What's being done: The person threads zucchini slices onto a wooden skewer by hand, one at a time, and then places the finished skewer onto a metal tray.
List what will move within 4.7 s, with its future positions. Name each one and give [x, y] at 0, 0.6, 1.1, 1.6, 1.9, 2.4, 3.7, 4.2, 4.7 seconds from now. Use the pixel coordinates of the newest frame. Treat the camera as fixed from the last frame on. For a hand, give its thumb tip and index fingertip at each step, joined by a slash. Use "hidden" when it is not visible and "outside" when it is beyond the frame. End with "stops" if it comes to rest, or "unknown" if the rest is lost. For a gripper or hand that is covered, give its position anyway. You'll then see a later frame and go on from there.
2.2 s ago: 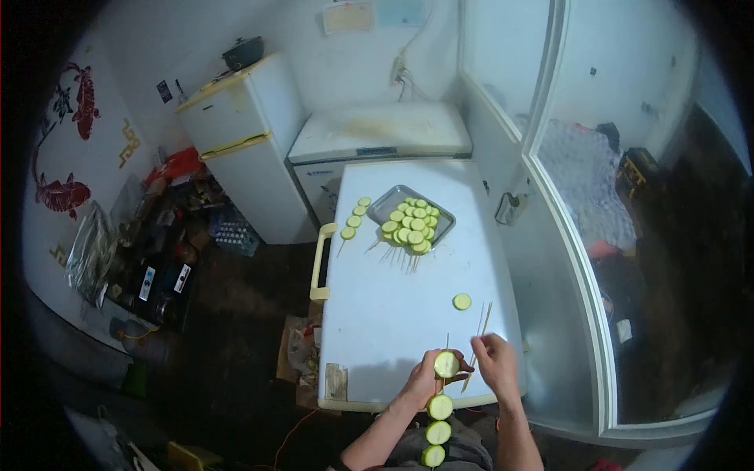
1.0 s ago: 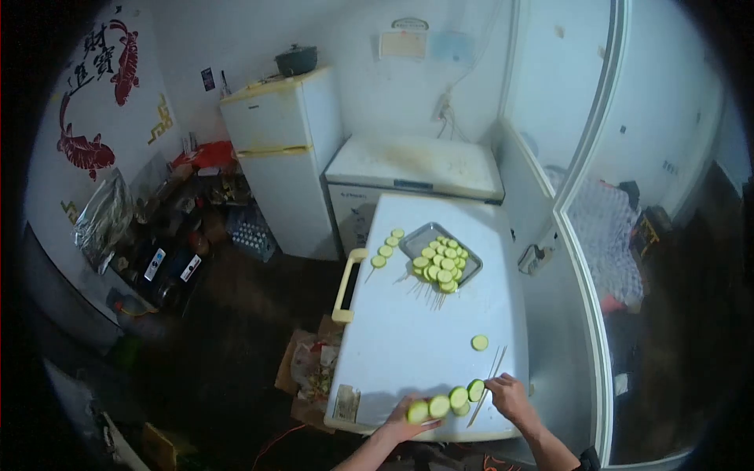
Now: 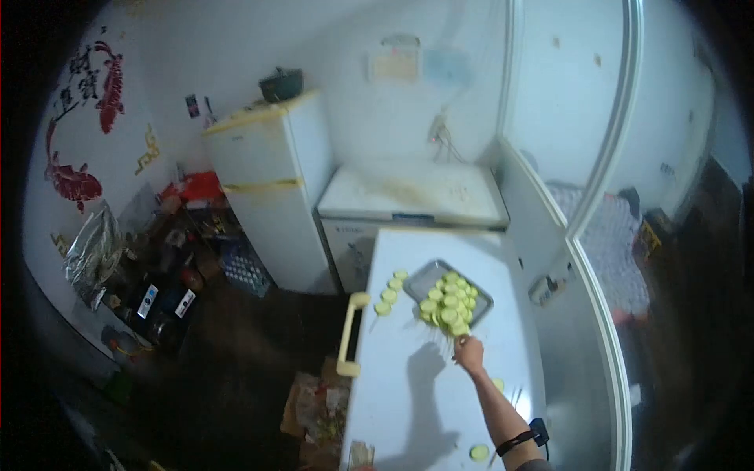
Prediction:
wooden skewer: [511, 404] [511, 404] [509, 417] [557, 459] [560, 465] [564, 466] outside stops
zucchini slice: [479, 452] [479, 452] [479, 452] [479, 452] [484, 451] [488, 431] [467, 412] [469, 415] [473, 418]

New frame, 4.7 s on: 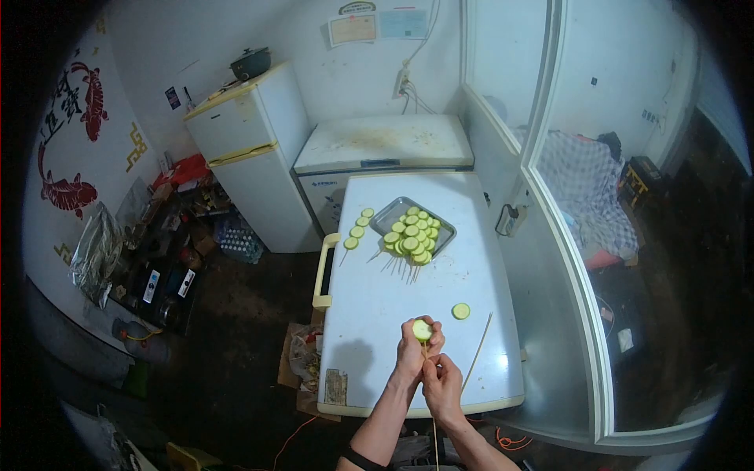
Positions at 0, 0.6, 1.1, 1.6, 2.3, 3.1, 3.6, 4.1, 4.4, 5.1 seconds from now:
wooden skewer: [432, 403] [436, 408] [436, 407] [434, 403] [432, 404] [420, 374] [403, 350] [399, 331] [404, 332] [408, 329]
zucchini slice: [422, 330] [427, 336] [431, 338] [426, 336] [428, 341] [415, 333] [399, 329] [404, 349] [411, 356] [415, 358]
left hand: [415, 319]/[430, 323] [419, 324]/[436, 329] [423, 327]/[439, 334] [419, 326]/[436, 330] [421, 331]/[436, 336] [408, 322]/[427, 328] [389, 317]/[412, 323] [393, 338]/[414, 343] [402, 345]/[424, 352] [404, 345]/[428, 352]
right hand: [427, 361]/[426, 367] [432, 360]/[430, 366] [433, 356]/[431, 359] [429, 358]/[430, 362] [429, 355]/[430, 358] [416, 381]/[418, 388] [412, 390]/[411, 395] [412, 382]/[408, 389] [414, 372]/[410, 379] [419, 373]/[414, 383]

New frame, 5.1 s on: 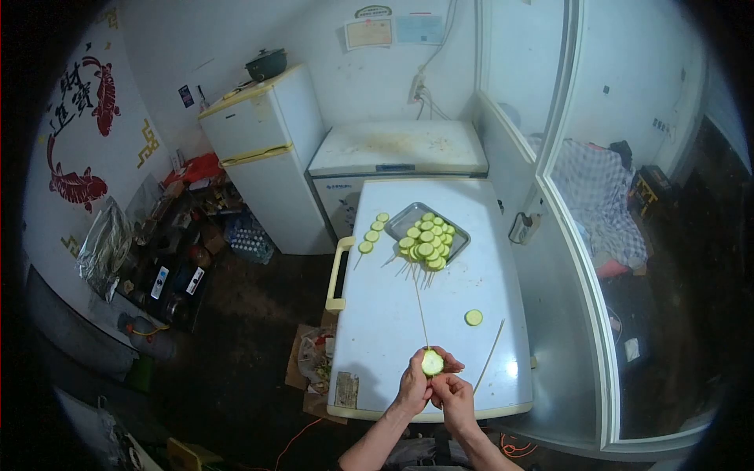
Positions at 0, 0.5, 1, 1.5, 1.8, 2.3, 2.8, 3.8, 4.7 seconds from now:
wooden skewer: [425, 334] [434, 335] [461, 343] [326, 356] [369, 346] [521, 376] [523, 410] [441, 418] [436, 419]
zucchini slice: [431, 363] [428, 373] [429, 393] [317, 409] [352, 411] [486, 424] [472, 439] [440, 469] [436, 470]
zucchini slice: [474, 317] [474, 317] [474, 317] [474, 317] [474, 317] [474, 317] [479, 316] [436, 345] [428, 345]
left hand: [421, 350]/[445, 357] [421, 357]/[444, 362] [425, 375]/[445, 389] [309, 392]/[330, 398] [346, 395]/[365, 402] [470, 374]/[469, 375] [481, 322]/[479, 306] [426, 334]/[444, 336] [422, 335]/[436, 338]
right hand: [435, 378]/[429, 387] [470, 370]/[465, 373] [442, 380]/[443, 379] [350, 361]/[351, 353] [377, 324]/[370, 324] [542, 343]/[534, 344] [531, 376]/[527, 380] [440, 369]/[437, 378] [433, 369]/[430, 378]

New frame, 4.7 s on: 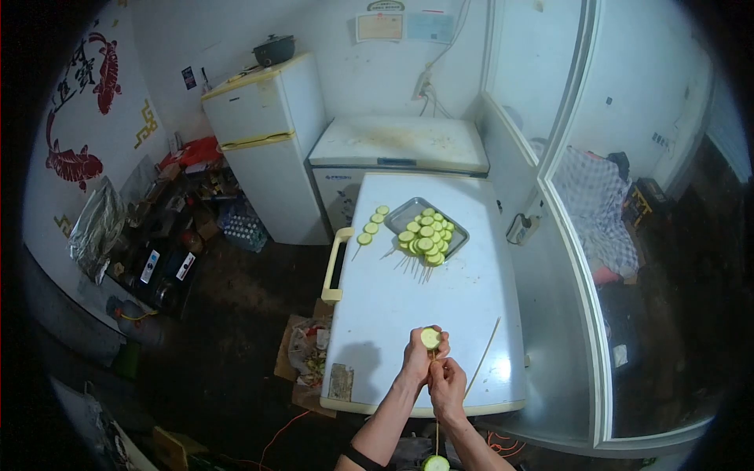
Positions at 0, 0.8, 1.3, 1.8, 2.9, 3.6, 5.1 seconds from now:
wooden skewer: [437, 412] [442, 409] [439, 411] [439, 412] [433, 402] [424, 396] [373, 381]
zucchini slice: [437, 465] [444, 460] [440, 458] [439, 458] [432, 455] [422, 439] [364, 431]
zucchini slice: [430, 338] [434, 340] [433, 342] [436, 346] [434, 352] [426, 371] [370, 408]
left hand: [425, 327]/[438, 331] [428, 328]/[441, 332] [428, 330]/[442, 335] [431, 333]/[444, 339] [429, 340]/[443, 346] [422, 357]/[436, 363] [369, 392]/[380, 403]
right hand: [435, 362]/[432, 371] [437, 362]/[435, 368] [435, 365]/[435, 371] [436, 365]/[437, 370] [434, 375]/[433, 382] [435, 387]/[434, 396] [375, 354]/[372, 365]

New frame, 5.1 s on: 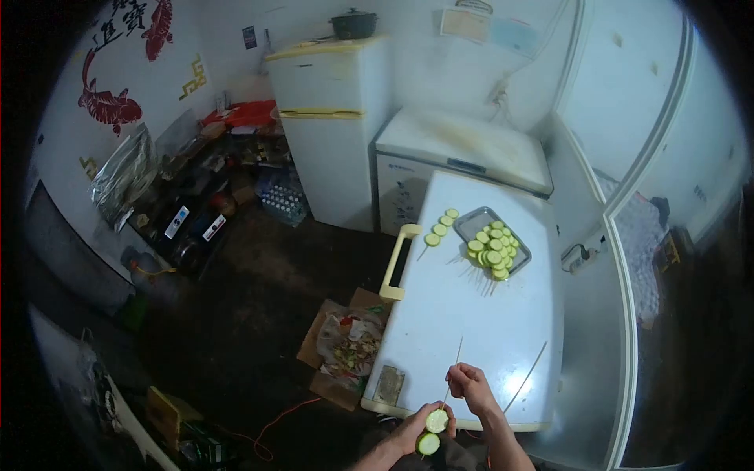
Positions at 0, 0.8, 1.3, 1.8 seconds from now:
wooden skewer: [447, 394] [402, 426] [275, 350] [208, 286]
zucchini slice: [429, 444] [377, 462] [263, 356] [208, 271]
zucchini slice: [437, 420] [392, 445] [269, 339] [208, 255]
left hand: [439, 405]/[450, 417] [393, 427]/[391, 431] unknown
right hand: [454, 367]/[448, 378] [415, 422]/[402, 416] unknown

